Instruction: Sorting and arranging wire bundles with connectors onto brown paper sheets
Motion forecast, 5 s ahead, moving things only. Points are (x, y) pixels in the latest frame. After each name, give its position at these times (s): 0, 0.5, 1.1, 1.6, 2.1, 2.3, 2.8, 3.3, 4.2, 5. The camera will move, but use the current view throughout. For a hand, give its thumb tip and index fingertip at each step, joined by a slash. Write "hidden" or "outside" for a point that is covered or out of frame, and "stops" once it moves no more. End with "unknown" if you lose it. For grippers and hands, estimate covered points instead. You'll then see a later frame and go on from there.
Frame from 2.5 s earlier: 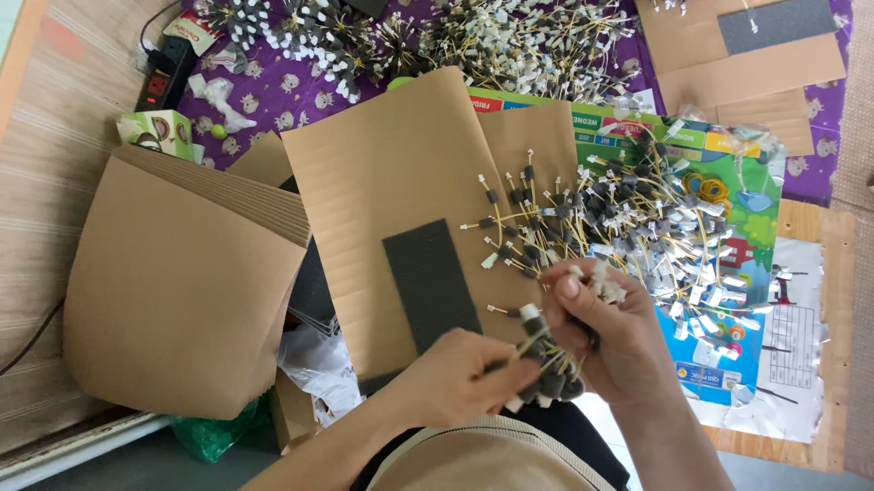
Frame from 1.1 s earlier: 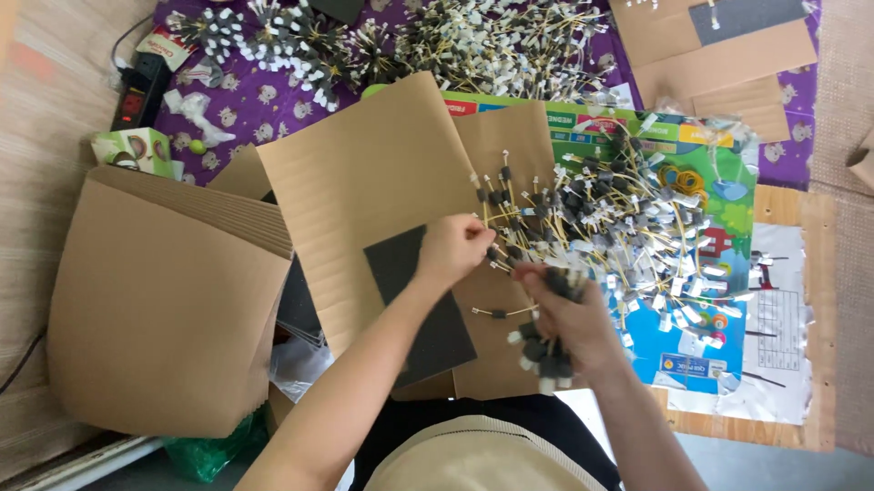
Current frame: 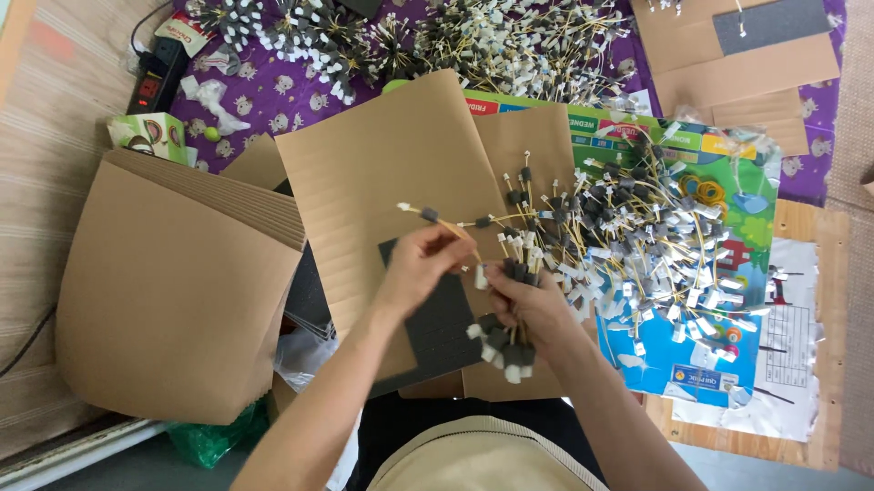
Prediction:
bundle of foam-wrapped wires: (509, 314) (472, 306) (466, 300) (503, 315) (508, 322) (513, 326) (548, 347) (564, 371) (545, 352) (558, 354)
yellow wire with white connectors: (453, 232) (477, 224) (450, 226) (435, 255) (443, 263) (444, 261) (435, 312) (461, 351) (457, 317) (452, 290)
dark gray foam strip: (396, 245) (422, 233) (319, 215) (446, 268) (456, 278) (460, 282) (461, 315) (486, 362) (486, 341) (497, 311)
left hand: (476, 243)/(473, 244) (440, 242)/(429, 212) (308, 214)/(311, 203) (454, 275)/(445, 249) (465, 275)/(445, 277) (471, 277)/(449, 283) (420, 276)/(439, 272) (457, 299)/(471, 343) (502, 339)/(501, 302) (508, 346)/(499, 327)
right hand: (488, 272)/(492, 277) (468, 260)/(458, 262) (450, 260)/(447, 262) (481, 276)/(470, 257) (481, 283)/(471, 270) (483, 289)/(478, 273) (512, 322)/(500, 313) (519, 363)/(510, 340) (490, 331)/(508, 343) (524, 321)/(525, 322)

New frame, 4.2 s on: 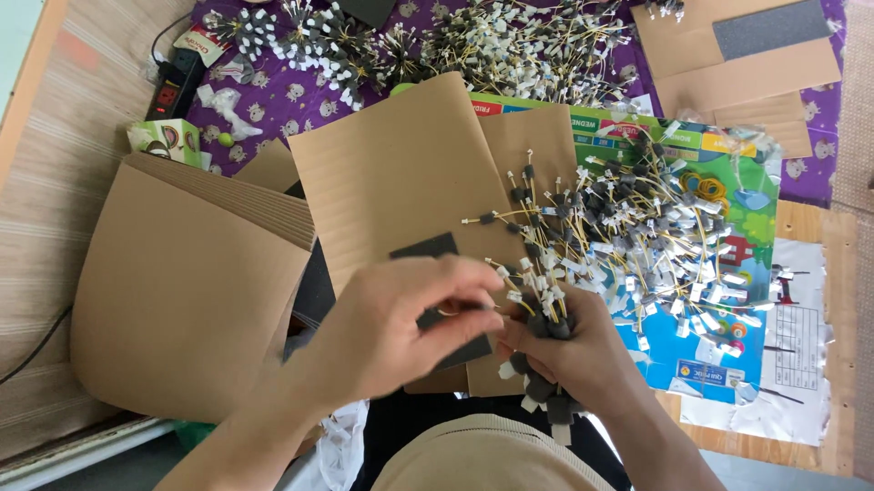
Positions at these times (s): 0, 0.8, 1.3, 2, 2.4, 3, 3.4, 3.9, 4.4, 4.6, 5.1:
bundle of foam-wrapped wires: (544, 344) (555, 342) (548, 347) (564, 349) (573, 351) (637, 335) (590, 300) (640, 319) (519, 322) (474, 304) (477, 299)
yellow wire with white connectors: (457, 307) (453, 281) (432, 308) (478, 278) (528, 328) hidden hidden hidden hidden hidden hidden
yellow wire with white connectors: hidden hidden hidden hidden hidden (542, 286) (544, 282) (548, 268) (485, 237) (451, 226) (458, 226)
dark gray foam strip: (481, 316) (494, 287) (479, 301) (450, 332) (498, 362) hidden hidden hidden hidden hidden hidden
dark gray foam strip: (422, 247) (422, 247) (422, 247) (422, 247) (422, 247) (422, 247) (422, 247) (422, 247) (422, 247) (431, 241) (350, 221)
left hand: (498, 323)/(497, 286) (505, 332)/(496, 314) (482, 341)/(475, 259) (493, 332)/(482, 337) (530, 373)/(513, 363) (523, 285)/(518, 281) (531, 297)/(526, 285) (514, 261)/(520, 250) (440, 252)/(436, 228) (435, 254)/(440, 241) (319, 221)/(322, 226)
right hand: (490, 323)/(508, 336) (522, 310)/(523, 312) (508, 320)/(506, 311) (537, 302)/(511, 269) (549, 302)/(527, 326) (609, 289)/(604, 292) (562, 308)/(564, 298) (629, 280)/(609, 274) (503, 276)/(479, 278) (471, 265)/(451, 264) (466, 261)/(455, 264)

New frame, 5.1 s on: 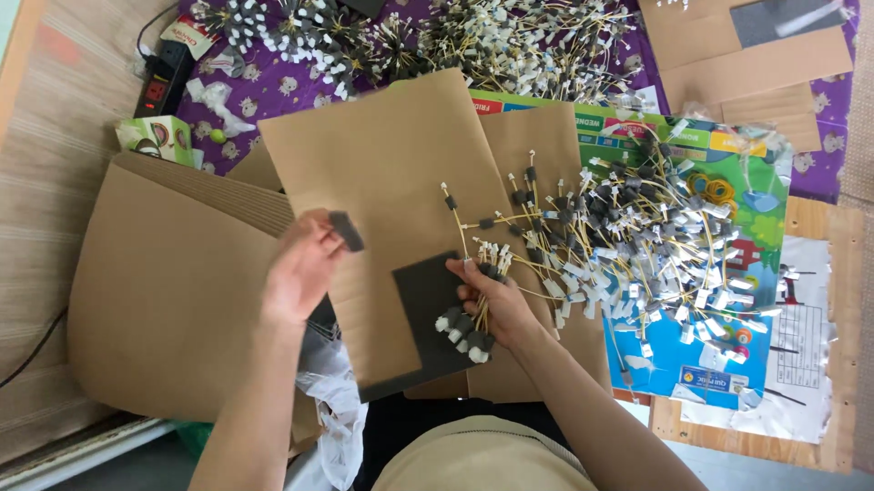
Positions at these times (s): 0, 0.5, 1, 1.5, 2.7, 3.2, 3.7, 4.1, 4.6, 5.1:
bundle of foam-wrapped wires: (478, 300) (507, 313) (517, 333) (522, 336) (538, 339) (544, 360) (544, 357) (553, 344) (551, 357) (549, 361)
yellow wire with white connectors: (459, 225) (439, 233) (426, 247) (416, 251) (419, 262) (412, 307) (436, 309) (442, 261) (423, 290) (411, 320)
dark gray foam strip: (345, 232) (419, 304) (432, 323) (439, 324) (471, 306) (477, 313) (485, 313) (494, 312) (485, 309) (480, 331)
left hand: (315, 225)/(318, 230) (447, 285)/(437, 269) (462, 285)/(456, 283) (467, 286)/(457, 288) (457, 315)/(462, 314) (463, 283)/(476, 281) (481, 314)/(494, 294) (465, 337)/(485, 338) (489, 333)/(476, 240) (487, 349)/(479, 271)
right hand: (467, 262)/(456, 264) (483, 277)/(481, 262) (502, 282)/(491, 275) (492, 298)/(498, 285) (512, 305)/(515, 290) (509, 332)/(516, 318) (502, 332)/(523, 313) (526, 301)/(531, 296) (510, 332)/(520, 319) (510, 323)/(515, 313)

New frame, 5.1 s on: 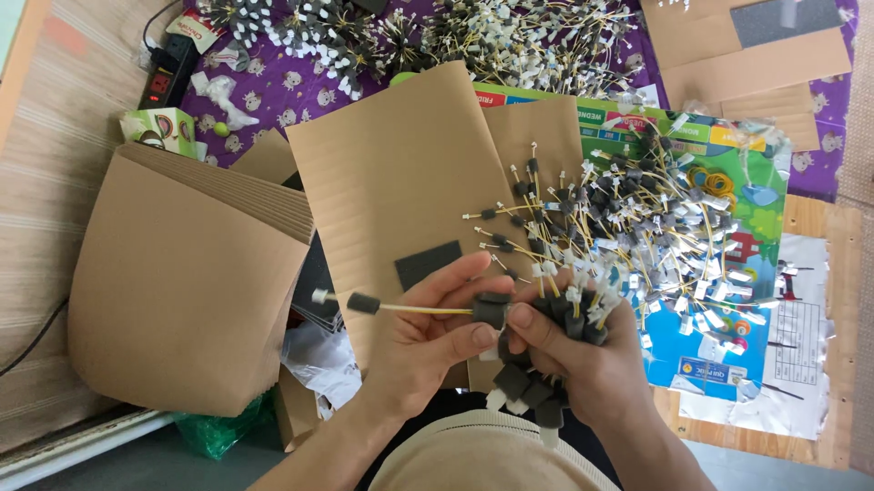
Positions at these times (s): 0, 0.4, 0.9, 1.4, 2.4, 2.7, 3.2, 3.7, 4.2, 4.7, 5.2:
bundle of foam-wrapped wires: (553, 349) (544, 356) (549, 345) (561, 349) (569, 309) (531, 337) (502, 340) (515, 328) (526, 335) (542, 335) (552, 368)
yellow wire with white connectors: (417, 308) (407, 314) (413, 324) (523, 327) hidden hidden hidden hidden hidden hidden hidden
yellow wire with white connectors: hidden hidden hidden hidden (492, 272) (455, 299) (433, 302) (453, 279) (453, 265) (452, 260) (427, 356)
dark gray foam strip: (490, 310) (481, 318) (493, 315) (517, 374) hidden hidden hidden hidden hidden hidden hidden
dark gray foam strip: (426, 256) (426, 256) (426, 256) (426, 256) (426, 256) (444, 248) (415, 257) (421, 336) (456, 340) (485, 293) (474, 320)
left hand: (492, 337)/(484, 261) (473, 292)/(492, 294) (501, 336)/(502, 294) (532, 388)/(508, 366) (470, 274)/(474, 273) (446, 251)/(456, 244) (418, 233)/(424, 231) (452, 315)/(444, 275) (482, 295)/(456, 274) (482, 322)/(483, 309) (455, 292)/(475, 256)
right hand: (515, 312)/(520, 302) (506, 331)/(515, 322) (519, 306)/(514, 298) (530, 325)/(538, 305) (540, 281)/(532, 279) (486, 329)/(511, 319) (455, 325)/(463, 320) (494, 283)/(491, 280) (502, 300)/(501, 295) (523, 292)/(527, 294) (516, 355)/(517, 347)

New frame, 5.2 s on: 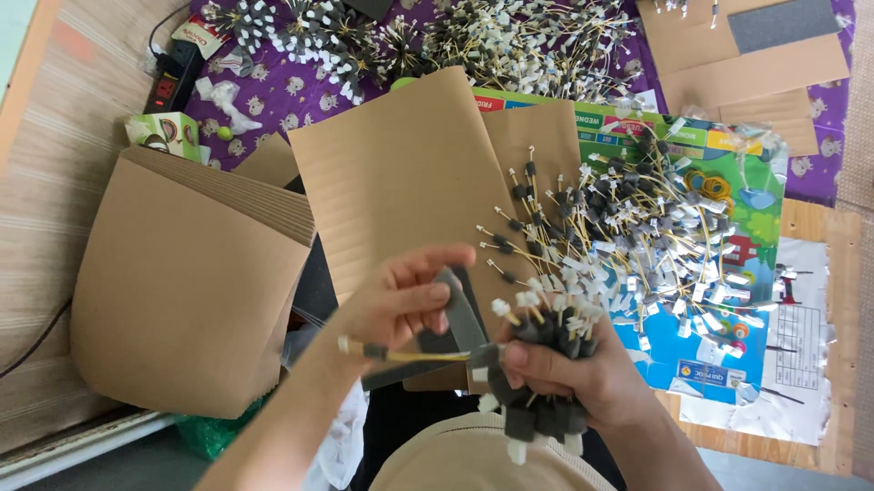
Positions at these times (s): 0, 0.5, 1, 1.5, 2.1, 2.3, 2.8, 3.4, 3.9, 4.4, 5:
bundle of foam-wrapped wires: (544, 368) (551, 347) (557, 354) (560, 350) (569, 335) (567, 337) (678, 342) (580, 333) (492, 316) (514, 320) (536, 320)
yellow wire with white connectors: (421, 356) (470, 314) (453, 279) (437, 309) (454, 291) (518, 314) hidden hidden hidden hidden hidden
yellow wire with white connectors: hidden hidden hidden hidden hidden hidden (540, 261) (525, 249) (478, 237) (457, 241) (469, 209)
dark gray foam strip: (464, 319) (467, 329) (503, 299) (495, 302) (461, 343) (492, 359) hidden hidden hidden hidden hidden
dark gray foam strip: hidden hidden hidden (436, 270) (436, 270) (436, 270) (436, 270) (436, 270) (411, 274) (436, 282) (466, 298)
left hand: (449, 294)/(469, 258) (511, 340)/(504, 328) (477, 313)/(498, 299) (499, 339)/(509, 275) (504, 353)/(481, 354) (516, 368)/(492, 382) (545, 284)/(536, 293) (481, 242)/(482, 227) (424, 255)/(427, 255) (444, 295)/(445, 262) (485, 285)/(472, 275)
right hand: (508, 355)/(510, 348) (520, 312)/(521, 318) (537, 310)/(531, 308) (526, 308)/(529, 328) (544, 290)/(525, 271) (550, 294)/(524, 271) (653, 301)/(652, 293) (555, 291)/(543, 299) (483, 278)/(474, 282) (494, 281)/(480, 254) (511, 283)/(512, 268)

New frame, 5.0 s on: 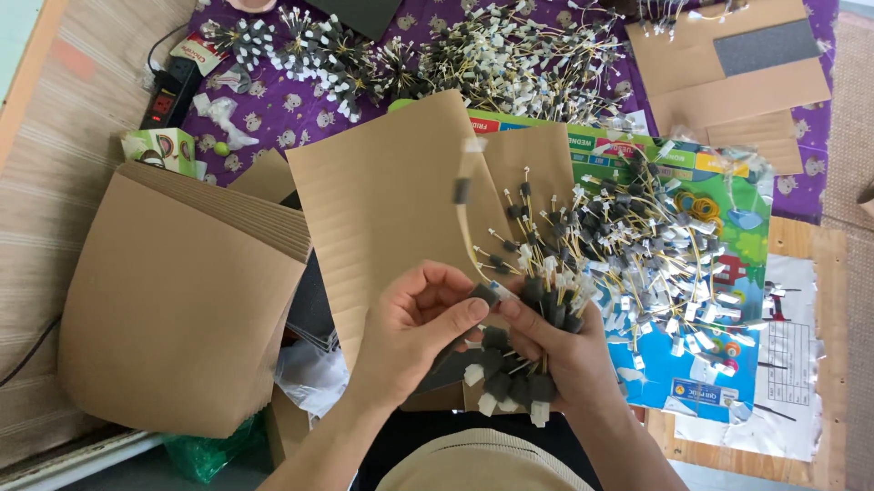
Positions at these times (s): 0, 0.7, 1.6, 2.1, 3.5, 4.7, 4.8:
bundle of foam-wrapped wires: (533, 341) (543, 351) (558, 379) (564, 365) (561, 357) (596, 329) (605, 325)
yellow wire with white connectors: (467, 232) (462, 240) (438, 347) (463, 313) (492, 331) hidden hidden
dark gray foam strip: (464, 321) (489, 305) (489, 323) (510, 327) (480, 380) hidden hidden
left hand: (483, 308)/(470, 298) (476, 323)/(477, 319) (468, 303)/(479, 287) (487, 356)/(513, 357) (518, 400)/(509, 404) (523, 286)/(514, 282) (510, 281)/(507, 278)
right hand: (508, 305)/(509, 289) (519, 314)/(523, 303) (516, 357)/(530, 347) (535, 316)/(534, 320) (533, 317)/(533, 315) (563, 296)/(571, 320) (572, 292)/(575, 301)

